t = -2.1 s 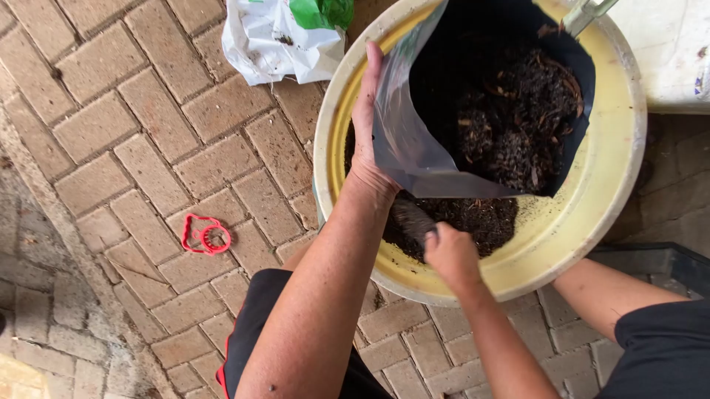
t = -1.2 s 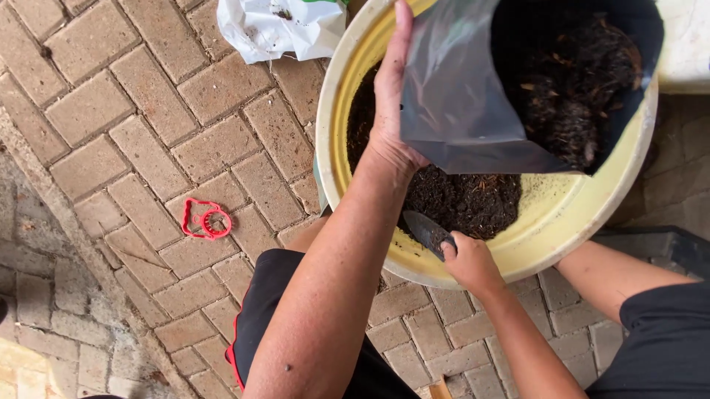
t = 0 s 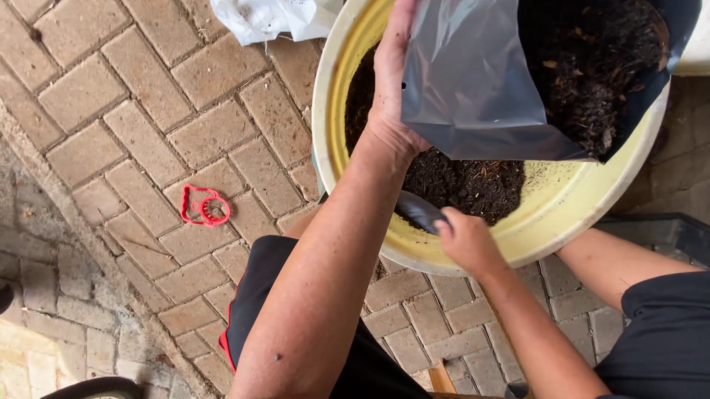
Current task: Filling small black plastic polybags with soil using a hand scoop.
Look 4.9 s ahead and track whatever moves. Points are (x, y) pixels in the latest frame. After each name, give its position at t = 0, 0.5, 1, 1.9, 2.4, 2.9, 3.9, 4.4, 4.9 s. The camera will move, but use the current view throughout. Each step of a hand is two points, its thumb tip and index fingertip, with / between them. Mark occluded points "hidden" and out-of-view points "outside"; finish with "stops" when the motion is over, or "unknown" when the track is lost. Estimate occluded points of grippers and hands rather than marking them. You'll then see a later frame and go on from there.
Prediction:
soil-filled black polybag: (532, 72) (482, 70) (476, 56) (483, 81) (472, 90) (426, 108) (498, 196) (501, 182) (499, 184)
red-handled trowel: (435, 222) (472, 218) (448, 192) hidden hidden (484, 217) (695, 267) (662, 205) (698, 220)
left hand: outside/(459, 2) (346, 2)/outside outside (353, 8)/(402, 9) (356, 5)/(418, 17) (349, 26)/(393, 48) (442, 110)/(499, 142) (450, 113)/(510, 133) (447, 116)/(497, 135)
right hand: (440, 224)/(437, 229) (481, 221)/(483, 223) (449, 194)/(453, 193) (490, 179)/(492, 185) (458, 199)/(457, 207) (483, 213)/(481, 193) (669, 229)/(643, 242) (694, 202)/(676, 196) outside

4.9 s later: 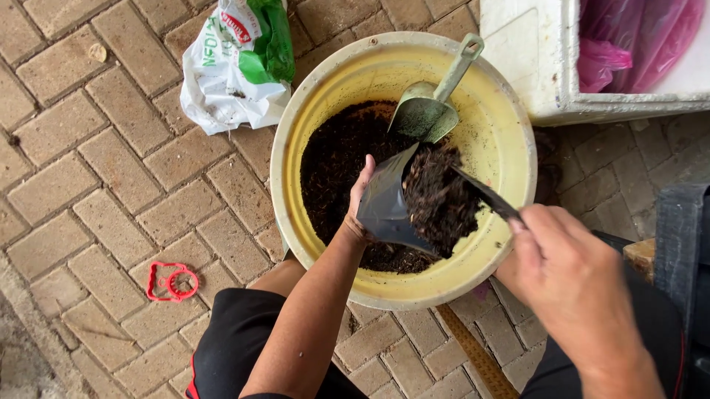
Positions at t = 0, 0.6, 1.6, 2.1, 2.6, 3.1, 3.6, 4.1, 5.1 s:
soil-filled black polybag: (410, 202) (402, 172) (438, 169) (433, 166) (430, 164) (424, 143) (428, 143) (434, 131) (429, 145)
red-handled trowel: (501, 207) hidden (409, 233) stops
left hand: (367, 155)/(404, 166) (352, 134)/(386, 143) (375, 138)/(409, 136) (365, 132)/(416, 130) (373, 135)/(412, 132) (363, 131)/(390, 125) (362, 128)/(396, 122) (366, 129)/(401, 123) (360, 128)/(392, 122)
right hand: (518, 227)/(518, 233) (413, 219)/(414, 212) (506, 187)/(493, 189) (503, 152)/(494, 164) (514, 166)/(496, 168) (450, 205)/(453, 191) (448, 198)/(450, 201) (476, 211)/(478, 195) (483, 165)/(502, 124)

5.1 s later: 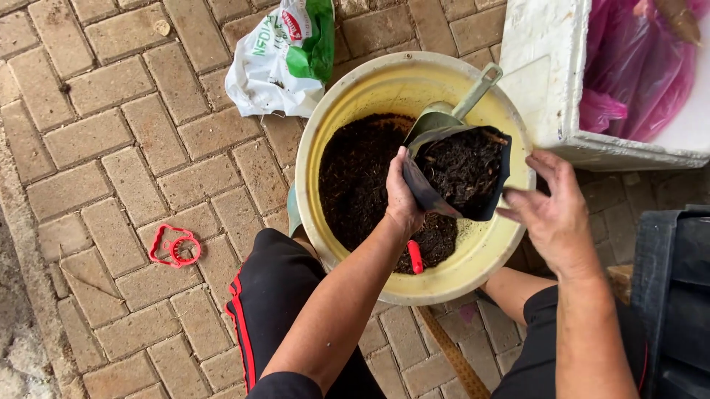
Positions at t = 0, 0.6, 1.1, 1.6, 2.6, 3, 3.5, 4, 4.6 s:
soil-filled black polybag: (457, 172) (471, 184) (468, 172) (498, 161) (546, 175) (525, 161) (482, 125) (591, 157) outside
left hand: (400, 147)/(423, 148) (394, 149)/(445, 155) (402, 148)/(439, 147) (421, 142)/(445, 147) (538, 142)/(494, 117) (484, 117)/(477, 137) (421, 136)/(421, 100) (510, 138)/(493, 122) outside
right hand: (515, 190)/(533, 158) (529, 156)/(525, 156) (504, 205)/(491, 192) (564, 193)/(522, 169) (616, 194)/(568, 171) (599, 164)/(562, 150) (556, 120)/(539, 135) (703, 162)/(667, 164) outside

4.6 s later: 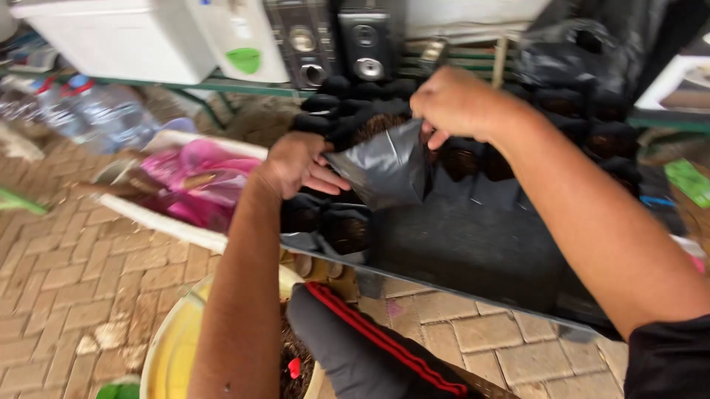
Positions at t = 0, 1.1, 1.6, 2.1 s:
soil-filled black polybag: (383, 163) (497, 247) (473, 234) (458, 222)
left hand: (324, 144)/(333, 153) (462, 234)/(459, 238) (450, 222)/(443, 230) (429, 204)/(428, 212)
right hand: (416, 103)/(418, 120) (529, 247)/(527, 251) (503, 228)/(509, 232) (488, 217)/(485, 224)

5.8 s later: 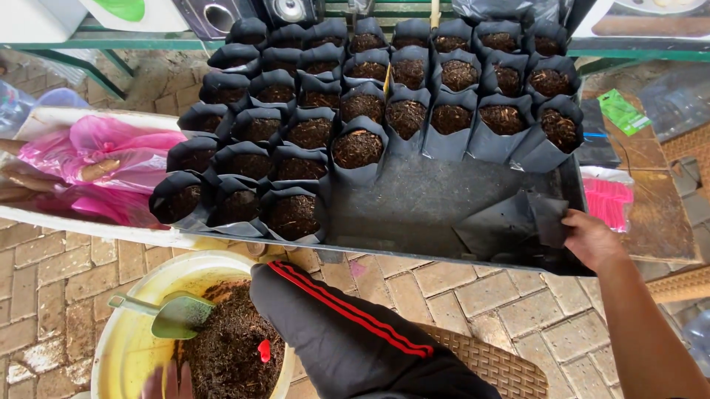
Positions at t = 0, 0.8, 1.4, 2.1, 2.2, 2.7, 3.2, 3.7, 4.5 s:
soil-filled black polybag: (358, 153) (358, 153) (358, 153) (358, 153) (358, 153) (369, 151) (364, 143) (370, 140) (371, 140)
flat empty black polybag: (544, 219) (502, 226) (479, 206) (194, 253) (141, 300) outside outside outside outside
stack of flat black polybags: (499, 229) (528, 221) (502, 230) (554, 212) (548, 215) (540, 221) stops
left hand: (150, 369)/(153, 362) (505, 232)/(499, 230) (457, 211)/(457, 207) (175, 277)/(166, 272) (129, 324)/(118, 321) outside outside outside outside
right hand: (565, 217)/(552, 211) (528, 237)/(517, 227) (499, 235)/(507, 223) (529, 242)/(524, 216) (532, 231)/(529, 208) (366, 188)/(407, 150) (357, 167)/(396, 133) (355, 166)/(397, 133) (363, 177)/(399, 140)

